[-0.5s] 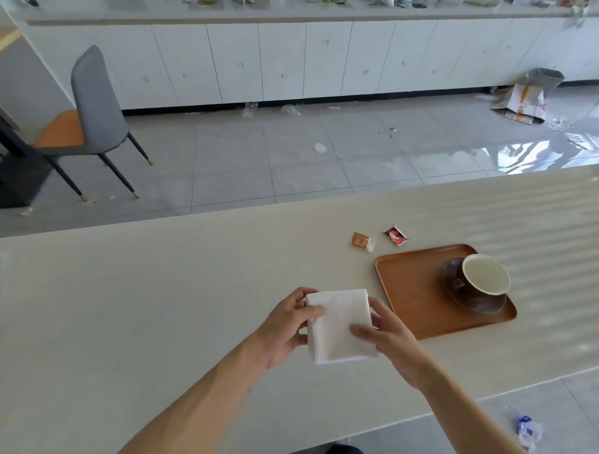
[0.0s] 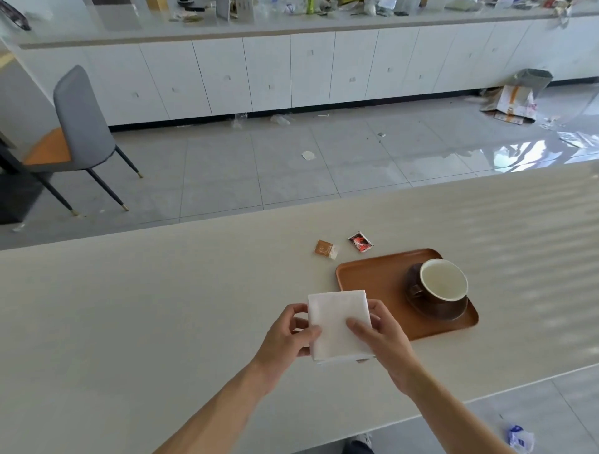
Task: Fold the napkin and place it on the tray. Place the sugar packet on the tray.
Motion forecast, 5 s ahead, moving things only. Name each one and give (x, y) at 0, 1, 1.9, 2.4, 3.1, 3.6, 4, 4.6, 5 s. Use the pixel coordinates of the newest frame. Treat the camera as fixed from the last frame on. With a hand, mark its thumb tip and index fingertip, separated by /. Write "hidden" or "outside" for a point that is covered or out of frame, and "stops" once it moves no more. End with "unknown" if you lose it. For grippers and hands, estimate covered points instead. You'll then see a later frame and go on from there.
white folded napkin: (339, 325) (373, 318) stops
left hand: (324, 329)/(319, 314) (361, 330)/(346, 309) (363, 327)/(347, 299) (369, 345)/(367, 337) (366, 350)/(364, 342) (359, 360)/(365, 329) (366, 336)/(360, 323) (330, 251)/(317, 250) (331, 247)/(313, 245)
right hand: (352, 319)/(357, 309) (393, 330)/(387, 302) (392, 328)/(393, 301) (402, 343)/(394, 328) (402, 340)/(393, 332) (405, 352)/(394, 326) (393, 335)/(390, 327) (377, 243)/(370, 235) (362, 242)/(352, 228)

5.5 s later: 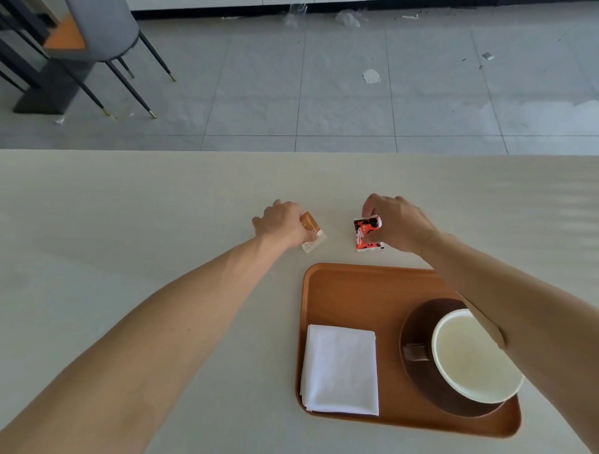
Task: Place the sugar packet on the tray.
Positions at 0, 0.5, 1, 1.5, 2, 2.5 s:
brown and white sugar packet: (311, 231) (309, 238) (325, 292) stops
red and black packet: (369, 233) (370, 247) (359, 290) (357, 293) stops
left hand: (315, 236)/(300, 227) (303, 232)/(308, 232) (325, 279)/(330, 271) (326, 276)/(323, 265) (326, 302)/(329, 275) (325, 300)/(324, 275)
right hand: (368, 235)/(366, 216) (368, 242)/(368, 234) (359, 277)/(355, 268) (353, 279)/(357, 269) (347, 298)/(346, 271) (347, 304)/(348, 274)

